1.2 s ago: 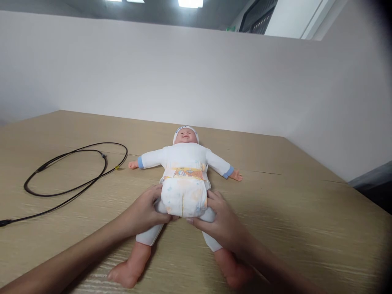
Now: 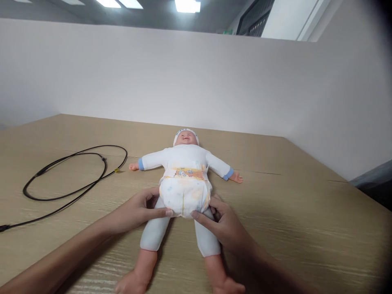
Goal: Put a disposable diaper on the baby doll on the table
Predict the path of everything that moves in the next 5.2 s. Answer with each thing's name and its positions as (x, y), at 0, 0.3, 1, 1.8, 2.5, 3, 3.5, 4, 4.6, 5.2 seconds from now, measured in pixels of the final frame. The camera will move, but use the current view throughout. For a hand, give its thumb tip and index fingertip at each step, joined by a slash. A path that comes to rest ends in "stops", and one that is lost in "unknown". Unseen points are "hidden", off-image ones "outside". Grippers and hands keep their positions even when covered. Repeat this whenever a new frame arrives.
left hand: (175, 212)/(184, 195) (179, 207)/(183, 191) (178, 220)/(179, 206) (171, 223)/(176, 201) (176, 220)/(176, 208) (178, 219)/(181, 205) (179, 215)/(185, 203) (173, 209)/(182, 201) (162, 188)/(166, 192) (159, 163)/(156, 154)
right hand: (193, 210)/(194, 209) (188, 211)/(189, 204) (184, 223)/(184, 209) (186, 225)/(185, 210) (186, 221)/(185, 216) (188, 218)/(185, 209) (188, 214)/(186, 204) (191, 213)/(189, 198) (215, 211)/(205, 196) (215, 169)/(218, 158)

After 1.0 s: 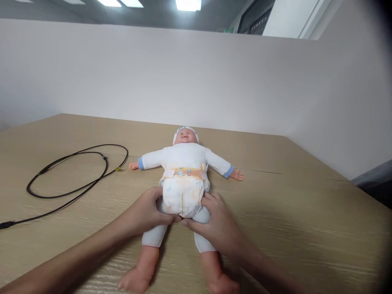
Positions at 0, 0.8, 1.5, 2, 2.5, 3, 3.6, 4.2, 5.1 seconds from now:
baby doll in white outfit: (184, 177) (185, 176) (185, 176) (184, 176) (185, 176) (185, 175) (185, 174) (185, 175) (224, 248)
white disposable diaper with orange print: (183, 192) (184, 193) (184, 194) (184, 193) (184, 192) (185, 190) (185, 188) (185, 188) (242, 271)
left hand: (178, 217)/(178, 203) (171, 220)/(176, 199) (176, 217)/(176, 206) (177, 216)/(181, 202) (179, 212)/(184, 201) (173, 206)/(181, 198) (162, 185)/(166, 190) (160, 162)/(156, 152) (152, 249)/(153, 219)
right hand: (184, 220)/(184, 207) (186, 222)/(185, 207) (185, 218)/(184, 213) (187, 215)/(185, 206) (188, 211)/(186, 202) (191, 210)/(189, 196) (214, 208)/(205, 194) (215, 167)/(218, 157) (232, 209)/(225, 197)

